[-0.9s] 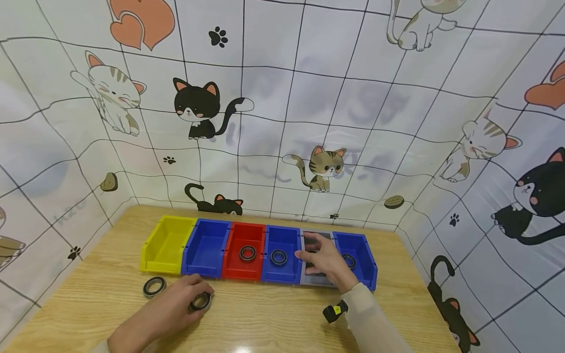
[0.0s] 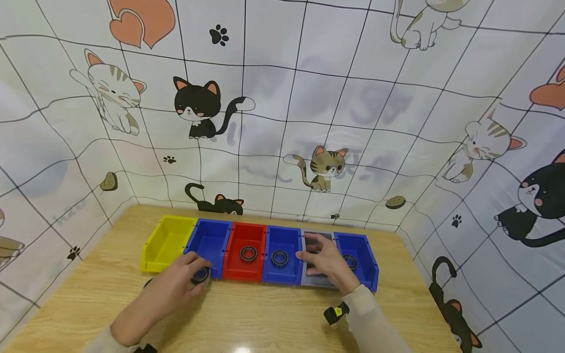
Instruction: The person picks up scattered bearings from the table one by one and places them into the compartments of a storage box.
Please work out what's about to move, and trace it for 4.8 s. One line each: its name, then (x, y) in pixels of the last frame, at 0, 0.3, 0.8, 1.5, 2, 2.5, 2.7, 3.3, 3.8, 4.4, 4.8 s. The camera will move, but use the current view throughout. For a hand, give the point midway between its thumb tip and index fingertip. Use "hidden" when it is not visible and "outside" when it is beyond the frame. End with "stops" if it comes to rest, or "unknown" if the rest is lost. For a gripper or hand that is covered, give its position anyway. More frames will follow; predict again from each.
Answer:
black and silver ring bearing: (200, 274) (203, 260) (212, 250) hidden hidden hidden (214, 249) stops
left hand: (212, 279) (214, 263) (219, 252) (222, 248) (222, 248) (222, 247) (221, 249) (208, 264) (187, 279) (170, 286) (167, 286)

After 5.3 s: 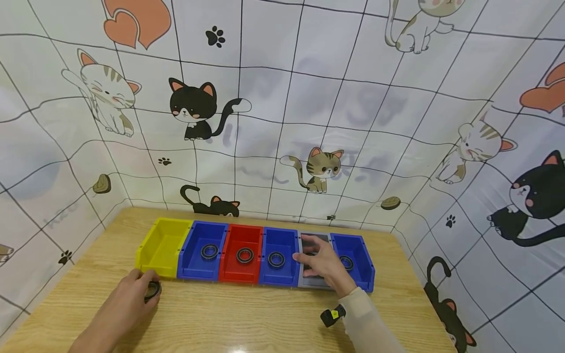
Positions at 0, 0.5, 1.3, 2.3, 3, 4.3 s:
black and silver ring bearing: (151, 289) (150, 289) (151, 288) (163, 263) (168, 249) (172, 245)
left hand: (161, 289) (161, 289) (163, 290) (173, 263) (175, 249) (178, 247)

